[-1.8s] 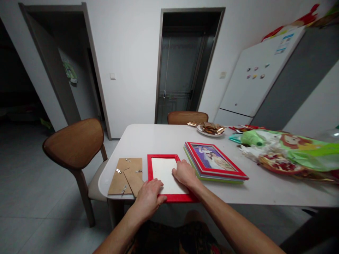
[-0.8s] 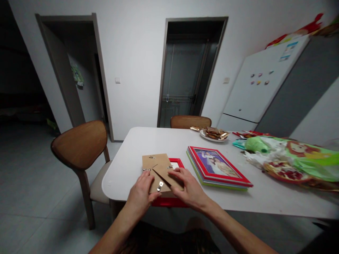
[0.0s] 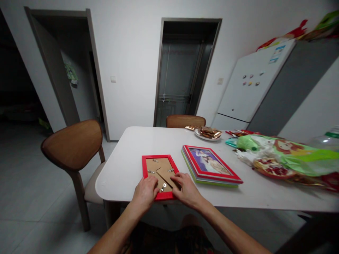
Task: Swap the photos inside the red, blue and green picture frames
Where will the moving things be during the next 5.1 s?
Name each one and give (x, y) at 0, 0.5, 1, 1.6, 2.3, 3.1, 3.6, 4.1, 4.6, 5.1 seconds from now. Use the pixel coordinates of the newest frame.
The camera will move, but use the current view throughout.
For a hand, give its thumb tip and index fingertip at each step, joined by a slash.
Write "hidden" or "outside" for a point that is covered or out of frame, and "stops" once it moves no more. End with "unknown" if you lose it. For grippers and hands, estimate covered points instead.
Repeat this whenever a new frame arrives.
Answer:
red picture frame with couple photo: (161, 176) (162, 178) (162, 178) (160, 179) (159, 179) (158, 180) (160, 182) (162, 159) (210, 151) (213, 159)
brown cardboard frame backing: (160, 175) (162, 177) (161, 177) (159, 178) (156, 176) (157, 180) (158, 181) (160, 156) hidden hidden
couple photo with white back: hidden hidden hidden hidden hidden hidden hidden hidden (209, 149) (213, 158)
red picture frame with purple photo: (210, 162) (210, 162) (210, 162) (210, 162) (210, 162) (210, 162) (210, 162) (210, 162) (210, 162) (216, 176)
left hand: (159, 189)/(160, 186) (161, 206)/(158, 195) (160, 204)/(157, 194) (158, 203)/(156, 186) (156, 205)/(156, 187) (156, 206)/(154, 186) (158, 214)/(157, 192) (162, 178)/(159, 171) (199, 163)/(192, 153) (203, 176)/(195, 165)
right hand: (175, 189)/(170, 180) (173, 174)/(170, 174) (171, 170)/(168, 172) (170, 180)/(166, 179) (155, 180)/(151, 177) (153, 163)/(153, 165) (156, 159)/(157, 160) (171, 174)/(166, 175) (222, 154)/(217, 150) (226, 165)/(220, 163)

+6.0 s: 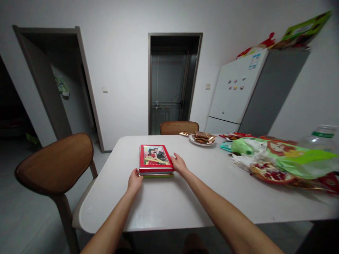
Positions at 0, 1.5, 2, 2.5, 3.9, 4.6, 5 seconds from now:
red picture frame with couple photo: (156, 157) (155, 158) (166, 167) (181, 217) (165, 212) (162, 212) (162, 212)
brown cardboard frame backing: hidden hidden hidden (177, 214) (164, 209) (161, 208) (161, 209)
couple photo with white back: (156, 156) (155, 156) (168, 166) hidden hidden hidden hidden
red picture frame with purple photo: (156, 171) (154, 158) stops
left hand: (142, 176)/(140, 166) (148, 166)/(152, 178) unknown
right hand: (172, 156)/(173, 153) (153, 171)/(156, 164) (170, 168)/(175, 155) (197, 202)/(191, 188) (175, 211)/(169, 204) (153, 207)/(150, 204) (150, 193)/(152, 194)

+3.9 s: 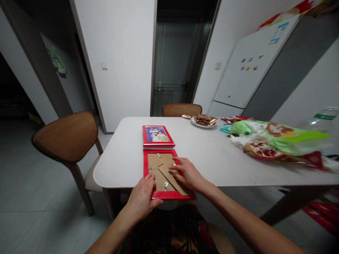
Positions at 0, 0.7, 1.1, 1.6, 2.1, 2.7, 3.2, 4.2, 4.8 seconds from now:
red picture frame with couple photo: (165, 174) (163, 173) (162, 174) (161, 169) (162, 167) (165, 167) (166, 168) (171, 168) (174, 170)
brown cardboard frame backing: (164, 172) (162, 171) (161, 172) (160, 169) (160, 166) (136, 163) (126, 168) (123, 168) (123, 168)
couple photo with white back: hidden hidden hidden hidden hidden (163, 167) (165, 167) (146, 161) (147, 168)
left hand: (160, 203)/(158, 186) (159, 202)/(158, 181) (160, 202)/(157, 182) (160, 196)/(157, 181) (159, 192)/(157, 175) (126, 167)/(122, 159) (115, 170)/(112, 161) (139, 165)/(134, 152) (131, 181)/(131, 170)
right hand: (174, 173)/(169, 169) (155, 170)/(153, 168) (153, 161)/(154, 162) (158, 153)/(157, 152) (167, 171)/(164, 164) (169, 159)/(169, 152) (180, 164)/(180, 156) (183, 161)/(180, 156) (185, 163)/(185, 159)

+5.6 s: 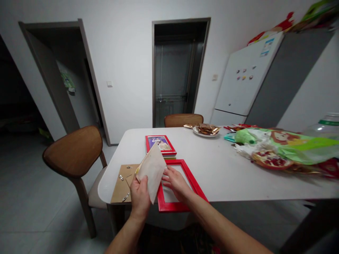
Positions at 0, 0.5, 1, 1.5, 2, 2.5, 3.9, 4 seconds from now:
red picture frame with couple photo: (179, 184) (179, 184) (179, 184) (179, 184) (171, 181) (171, 182) (168, 181) (167, 181)
couple photo with white back: (152, 171) (181, 182) (176, 179) (176, 177) (171, 179) (171, 179) (167, 180) (167, 180)
left hand: (146, 174)/(146, 167) (164, 192)/(161, 176) (171, 209)/(174, 191) (170, 209)/(173, 191) (171, 208)/(174, 193) (170, 209)/(174, 202) (165, 210)/(172, 196) (164, 211)/(170, 195)
right hand: (163, 168)/(161, 164) (190, 174)/(182, 165) (183, 171)/(176, 163) (181, 170)/(175, 163) (178, 169)/(179, 167) (180, 171)/(178, 168) (180, 174)/(176, 173) (179, 173)/(176, 170)

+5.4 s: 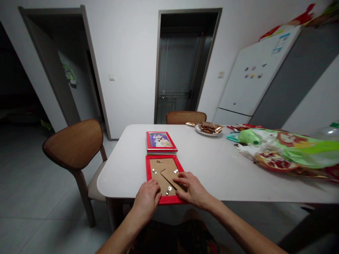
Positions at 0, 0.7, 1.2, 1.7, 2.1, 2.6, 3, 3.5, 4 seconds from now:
red picture frame with couple photo: (166, 179) (167, 178) (166, 177) (165, 178) (164, 179) (165, 180) (163, 181) (165, 182) (181, 163)
brown cardboard frame backing: (165, 176) (166, 177) (165, 176) (163, 176) (163, 177) (164, 181) (163, 181) (164, 181) (178, 161)
left hand: (161, 194)/(163, 193) (166, 204)/(162, 188) (163, 203)/(160, 187) (161, 205)/(159, 188) (160, 206)/(159, 186) (161, 209)/(160, 195) (160, 209)/(159, 199) (166, 215)/(166, 195) (183, 186)/(182, 178)
right hand: (179, 190)/(172, 180) (178, 174)/(176, 177) (169, 199)/(164, 193) (162, 181)/(157, 176) (154, 179)/(153, 178) (159, 160)/(160, 163) (157, 162)/(159, 164) (162, 158)/(162, 160) (185, 173)/(178, 175)

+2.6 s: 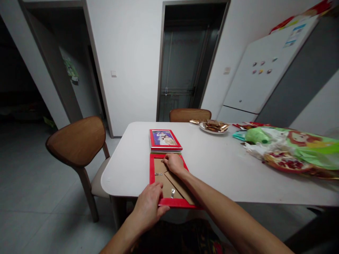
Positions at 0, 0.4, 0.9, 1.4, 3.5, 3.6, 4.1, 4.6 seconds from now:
red picture frame with couple photo: (171, 179) (169, 180) (171, 180) (187, 162) (219, 167) stops
brown cardboard frame backing: (169, 179) (168, 180) (170, 180) (186, 159) hidden hidden hidden hidden
red picture frame with purple photo: (165, 139) (165, 139) (165, 139) (165, 139) (179, 166) (177, 173) (171, 178) (171, 180)
left hand: (167, 209)/(166, 194) (166, 209)/(165, 199) (172, 215)/(172, 194) (192, 186)/(191, 178) (188, 186)/(188, 167) (188, 197)/(192, 178) (176, 208)/(175, 188) (168, 209)/(166, 197)
right hand: (163, 158)/(165, 161) (161, 160)/(163, 162) (166, 156)/(166, 158) (192, 173)/(184, 174) (194, 150)/(185, 146) (192, 161)/(184, 155) (187, 176)/(182, 169) (182, 172)/(179, 171)

